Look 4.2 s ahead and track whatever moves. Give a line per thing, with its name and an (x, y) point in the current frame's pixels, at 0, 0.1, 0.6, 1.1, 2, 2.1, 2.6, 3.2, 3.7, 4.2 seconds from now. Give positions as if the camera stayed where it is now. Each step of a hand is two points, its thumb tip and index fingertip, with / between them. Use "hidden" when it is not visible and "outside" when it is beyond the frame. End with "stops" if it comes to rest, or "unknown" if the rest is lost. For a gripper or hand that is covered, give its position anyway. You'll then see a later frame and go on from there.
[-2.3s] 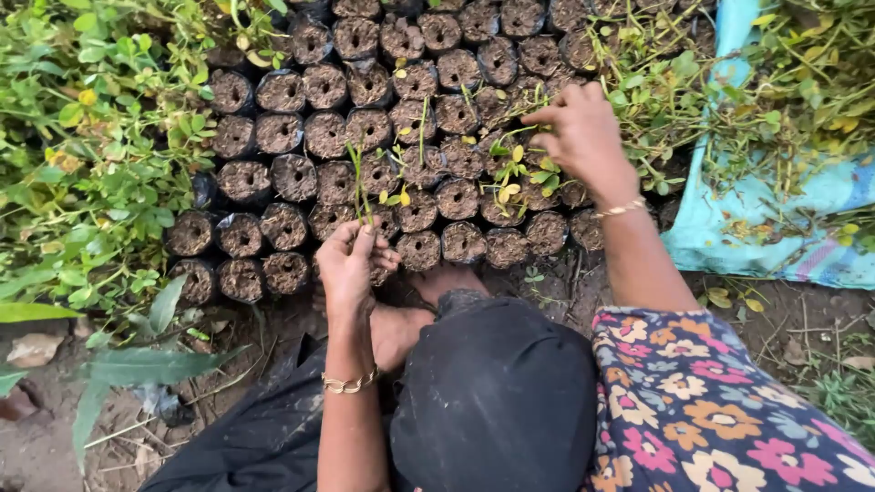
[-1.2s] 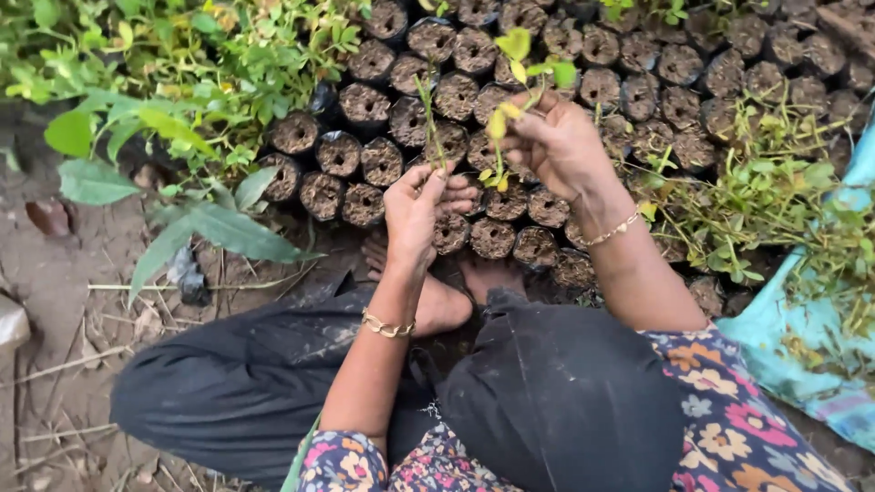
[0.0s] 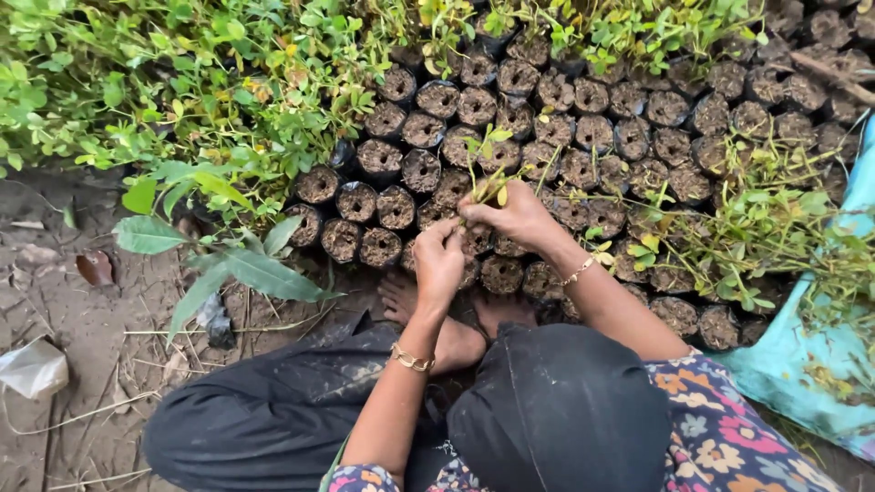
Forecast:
bunch of green stem cuttings: (485, 171) (474, 172) (506, 28) (498, 22) (483, 28) (472, 22) hidden hidden hidden hidden
tangled clump of leafy cuttings: (745, 225) (745, 225) (745, 225) (745, 225) (745, 225) (745, 225) (745, 225) (775, 208) (731, 199) (739, 197)
left hand: (463, 231)/(465, 221) (465, 232)/(464, 222) (439, 228)/(421, 201) (436, 228)/(419, 197) (448, 221)/(432, 191) (450, 223)/(436, 192) (483, 226)/(478, 199) (515, 241)/(518, 214) (423, 197)/(442, 198) (169, 259)/(161, 235)
right hand: (465, 214)/(464, 207) (464, 214)/(464, 206) (473, 57)/(477, 50) (483, 59)/(485, 54) (501, 52)/(503, 49) (496, 53)/(495, 51) (700, 181)/(697, 164) (605, 158)/(683, 138) (578, 217)/(596, 199) (688, 165)/(686, 153)

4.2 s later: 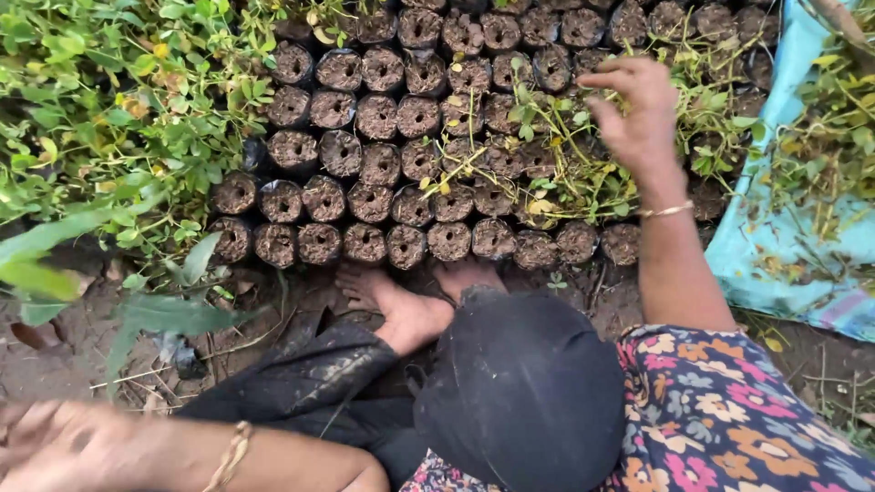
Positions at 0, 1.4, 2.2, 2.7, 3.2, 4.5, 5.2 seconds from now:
bunch of green stem cuttings: hidden (399, 175) (376, 161) (372, 156) (409, 181) (351, 161) (408, 170)
left hand: (10, 343)/outside (361, 208)/(369, 203) (351, 211)/(360, 192) (363, 203)/(364, 195) (390, 223)/(399, 220) (361, 207)/(363, 196) (397, 215)/(398, 204)
right hand: (591, 98)/(585, 87) (448, 150)/(427, 143) (460, 155)/(457, 148) (441, 182)/(432, 176) (438, 162)/(449, 157) (524, 117)/(510, 112) (433, 177)/(410, 132)

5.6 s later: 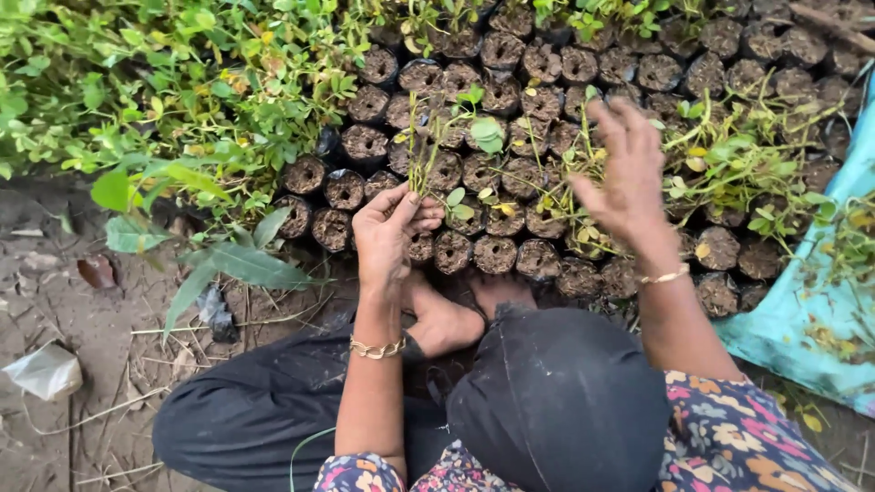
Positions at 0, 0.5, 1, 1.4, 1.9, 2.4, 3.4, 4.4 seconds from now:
bunch of green stem cuttings: (424, 150) (482, 157) (547, 30) outside outside hidden hidden hidden
bunch of green stem cuttings: hidden hidden hidden hidden hidden hidden (447, 168) (493, 186)
left hand: (412, 196)/(413, 183) (450, 207)/(449, 191) (449, 207)/(413, 164) (423, 202)/(391, 160) (426, 201)/(395, 162) (424, 202)/(397, 164) (415, 205)/(426, 200) (478, 217)/(481, 211)
right hand: (565, 162)/(590, 96) (449, 191)/(445, 186) (506, 43)/(519, 73) (509, 17)/outside (506, 26)/(520, 22) (500, 53)/(508, 22) (524, 166)/(529, 158) (490, 187)/(500, 176)

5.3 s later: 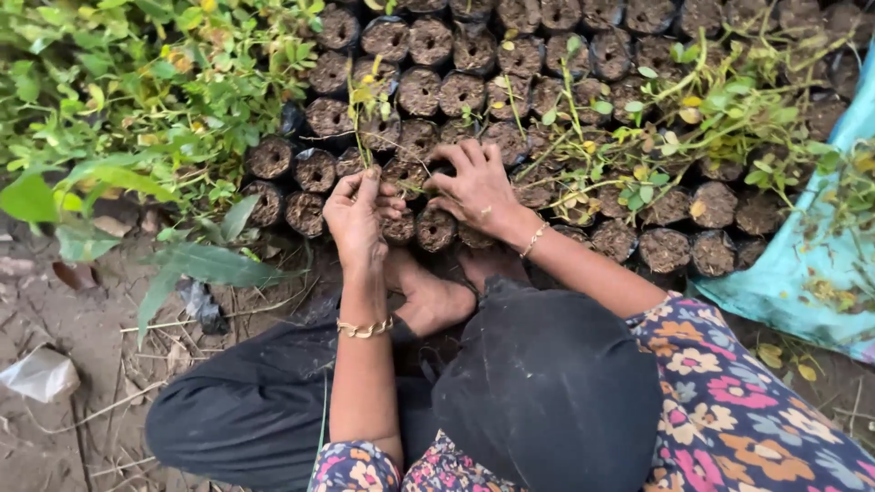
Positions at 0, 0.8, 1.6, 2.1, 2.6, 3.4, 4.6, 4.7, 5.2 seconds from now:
bunch of green stem cuttings: (364, 123) (437, 143) (400, 132) (437, 130) (488, 142) outside hidden hidden hidden
bunch of green stem cuttings: hidden hidden hidden hidden hidden hidden (554, 59) (506, 116) (436, 148)
left hand: (369, 173)/(373, 174) (421, 198)/(422, 192) (384, 187)/(386, 177) (429, 180)/(431, 173) (456, 193)/(457, 182) (441, 188)/(418, 150) (479, 192)/(483, 175) (482, 191)/(483, 173) (445, 193)/(451, 173)
right hand: (424, 200)/(434, 183) (434, 175)/(443, 163) (519, 136)/(516, 136) (589, 154)/(554, 134) (462, 168)/(461, 163) outside (550, 76)/(556, 82) (505, 128)/(511, 131) (548, 151)/(546, 152)

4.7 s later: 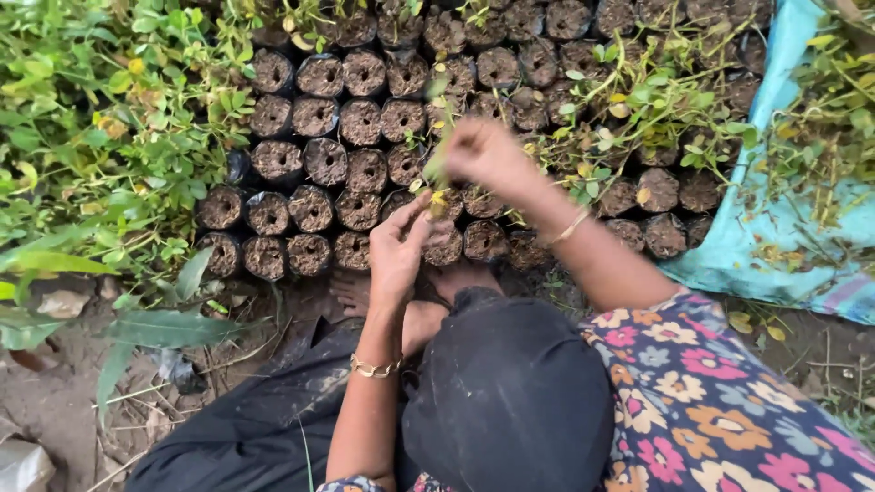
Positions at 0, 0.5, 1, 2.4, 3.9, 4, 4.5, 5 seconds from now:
bunch of green stem cuttings: (440, 144) (380, 180) (378, 170) (385, 188) (416, 190) (428, 179) (436, 194) (429, 170)
left hand: (431, 216)/(430, 199) (397, 223)/(400, 202) (390, 215)/(398, 206) (398, 215)/(401, 210) (414, 221)/(413, 215) (415, 223)/(416, 219) (417, 230)/(420, 220) (410, 228)/(396, 205)
right hand: (442, 155)/(447, 157) (491, 167)/(490, 168) (519, 130)/(520, 121) (441, 203)/(443, 200) (407, 258)/(405, 240) (404, 232)/(403, 218) (419, 224)/(418, 207) (416, 192)/(421, 180)

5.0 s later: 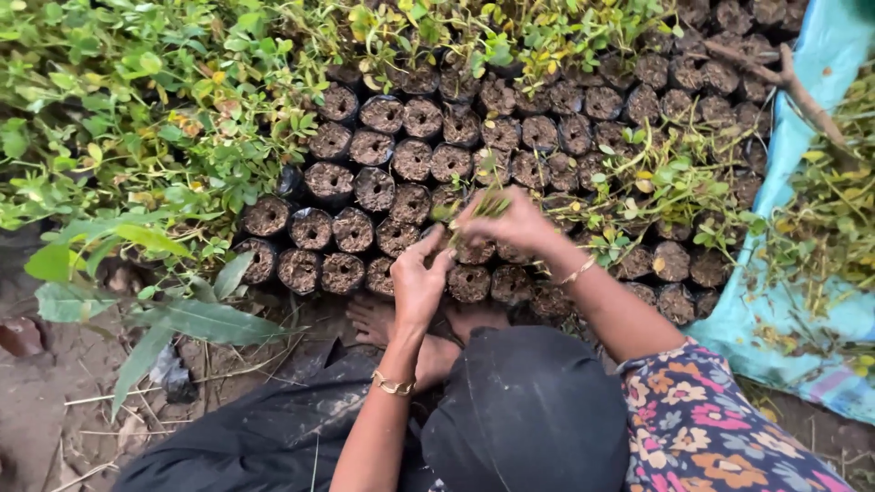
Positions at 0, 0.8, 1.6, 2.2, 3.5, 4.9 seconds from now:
bunch of green stem cuttings: (481, 208) (604, 68) hidden hidden hidden hidden
bunch of green stem cuttings: hidden hidden hidden (640, 156) (468, 188) (417, 198)
left hand: (453, 257)/(444, 233) (432, 245)/(416, 216) (440, 247)/(441, 235) (444, 251)/(442, 227) (437, 253)/(441, 248) (404, 232)/(406, 228)
right hand: (466, 224)/(471, 215) (590, 96)/(595, 91) (590, 134)/(598, 132) (675, 168)/(647, 142) (478, 191)/(477, 193) (582, 208)/(579, 202)

